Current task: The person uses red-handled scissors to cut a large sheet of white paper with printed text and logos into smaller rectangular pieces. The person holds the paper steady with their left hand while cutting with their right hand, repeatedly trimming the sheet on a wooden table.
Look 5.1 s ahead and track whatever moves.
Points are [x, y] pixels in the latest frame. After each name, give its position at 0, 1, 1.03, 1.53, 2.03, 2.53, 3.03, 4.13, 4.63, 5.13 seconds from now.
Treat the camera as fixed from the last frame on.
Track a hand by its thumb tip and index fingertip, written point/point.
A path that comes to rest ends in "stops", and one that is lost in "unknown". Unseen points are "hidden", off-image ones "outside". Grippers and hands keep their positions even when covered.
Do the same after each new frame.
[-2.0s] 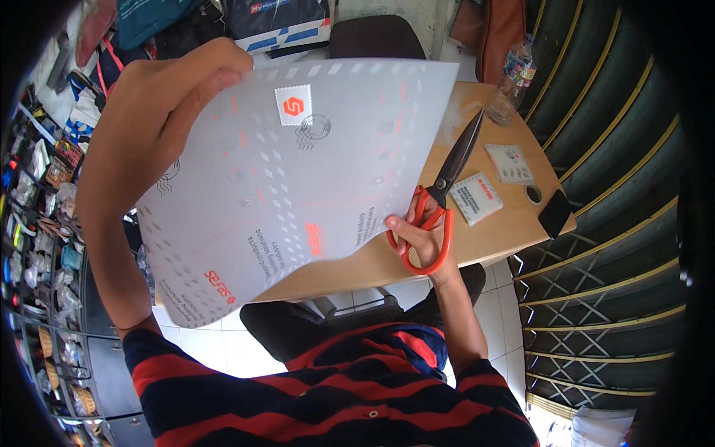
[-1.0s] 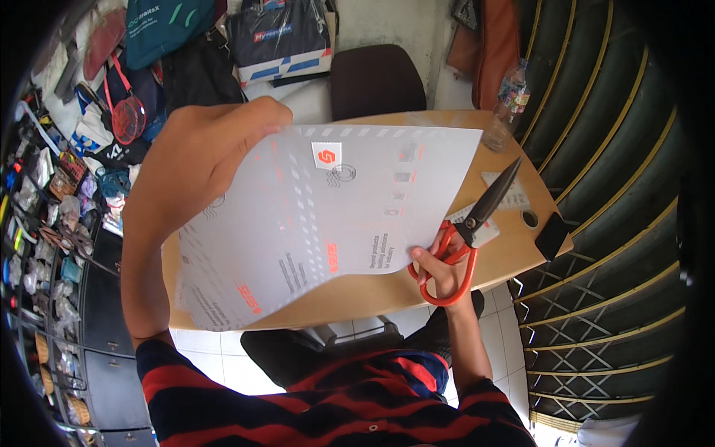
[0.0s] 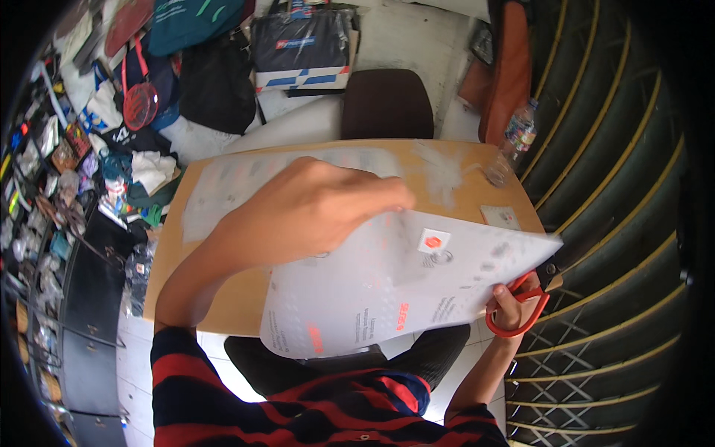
red-handled scissors: [541, 276] [598, 288] [593, 287] [407, 260] [421, 246] [440, 342] [436, 370] [421, 348] stops
large translucent white sheet with printed text and logos: [374, 282] [365, 334] [355, 333] [264, 297] [292, 279] [276, 288] [315, 291] stops
left hand: [372, 211]/[395, 206] [286, 295]/[281, 290] [276, 289]/[270, 286] [220, 238]/[210, 234] [363, 234]/[361, 224] [373, 231]/[371, 225] [371, 228]/[368, 222] stops
right hand: [494, 284]/[508, 282] [571, 265]/[570, 273] [567, 264]/[566, 272] [394, 276]/[407, 272] [400, 254]/[415, 256] [425, 355]/[426, 351] [428, 376]/[427, 389] [412, 360]/[419, 373] stops

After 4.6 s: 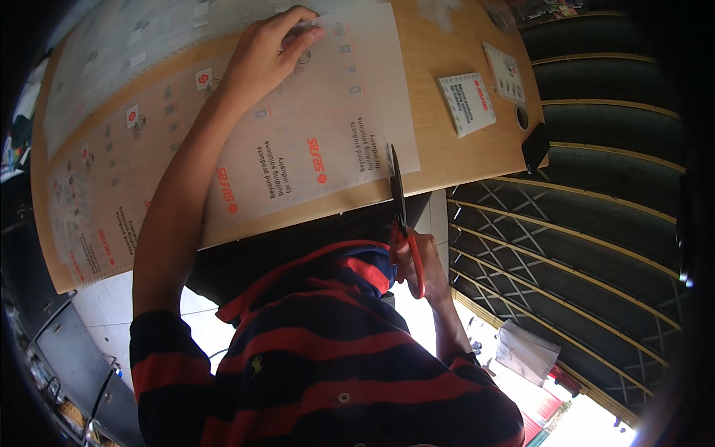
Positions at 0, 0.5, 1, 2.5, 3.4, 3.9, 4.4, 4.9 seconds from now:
red-handled scissors: [402, 221] [402, 220] [402, 205] [410, 189] [415, 175] [414, 169] [423, 154] [413, 138]
left hand: [322, 34]/[314, 22] [317, 33]/[310, 24] [317, 32]/[309, 25] [312, 20]/[306, 19] [312, 22]/[306, 24] [313, 19]/[307, 26] stops
right hand: [395, 243]/[397, 253] [391, 242]/[396, 250] [389, 223]/[397, 236] [394, 221]/[409, 226] [406, 203]/[416, 203] [413, 192]/[409, 199] [404, 176]/[422, 195] [400, 157]/[417, 183]

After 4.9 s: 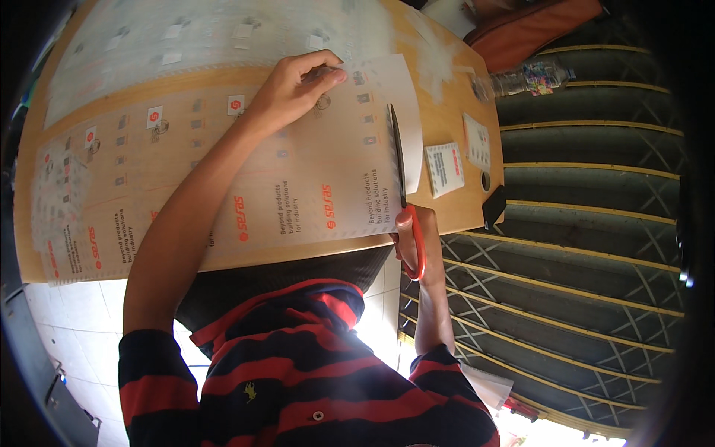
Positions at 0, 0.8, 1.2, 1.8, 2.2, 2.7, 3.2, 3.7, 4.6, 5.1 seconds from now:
red-handled scissors: [403, 197] [401, 178] [401, 171] [402, 157] [402, 147] [410, 133] [385, 125] [426, 93] [460, 73] [460, 88]
large translucent white sheet with printed text and logos: [246, 168] [243, 171] [243, 172] [242, 172] [242, 172] [232, 173] [184, 181] [173, 173] [181, 174] [202, 172]
narrow blank paper strip: [410, 129] [410, 129] [410, 129] [410, 129] [410, 129] [407, 122] [405, 118] [404, 115] [440, 71] [439, 52]
left hand: [345, 74]/[335, 81] [348, 78]/[341, 84] [349, 80]/[340, 84] [351, 82]/[344, 84] [351, 83]/[345, 85] [349, 85]/[340, 89] [307, 56]/[296, 83] [297, 51]/[289, 82] [312, 53]/[310, 85] [333, 76]/[335, 80]
right hand: [396, 212]/[398, 233] [395, 196]/[399, 218] [392, 188]/[399, 211] [399, 170]/[395, 195] [394, 155]/[402, 191] [409, 137]/[402, 178] [388, 136]/[396, 129] [416, 103]/[433, 98] [450, 78]/[462, 80] [446, 90]/[433, 105]

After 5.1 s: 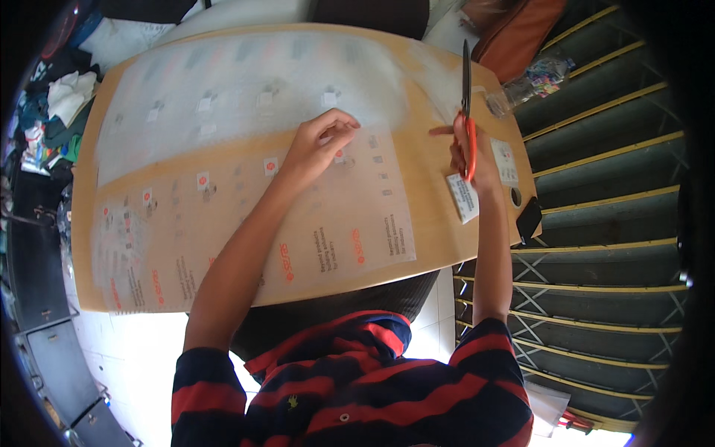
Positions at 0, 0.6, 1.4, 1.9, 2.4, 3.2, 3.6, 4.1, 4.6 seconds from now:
red-handled scissors: [466, 114] [419, 176] [441, 289] [441, 300] [414, 318] [382, 308] stops
large translucent white sheet with printed text and logos: [251, 223] [247, 227] [270, 227] stops
left hand: [350, 129]/[353, 132] [349, 155]/[354, 127] [344, 178]/[347, 146] [346, 175]/[349, 140] [345, 164]/[341, 147] [336, 153]/[339, 126] [337, 156]/[342, 135] [338, 159]/[344, 137] [362, 198]/[366, 167]
right hand: [453, 120]/[447, 136] [398, 201]/[413, 201] [447, 307]/[422, 316] [450, 307]/[427, 329] [419, 332]/[400, 337] [375, 325]/[376, 333] [381, 323]/[381, 336] [380, 321]/[378, 340] [385, 318]/[378, 345]

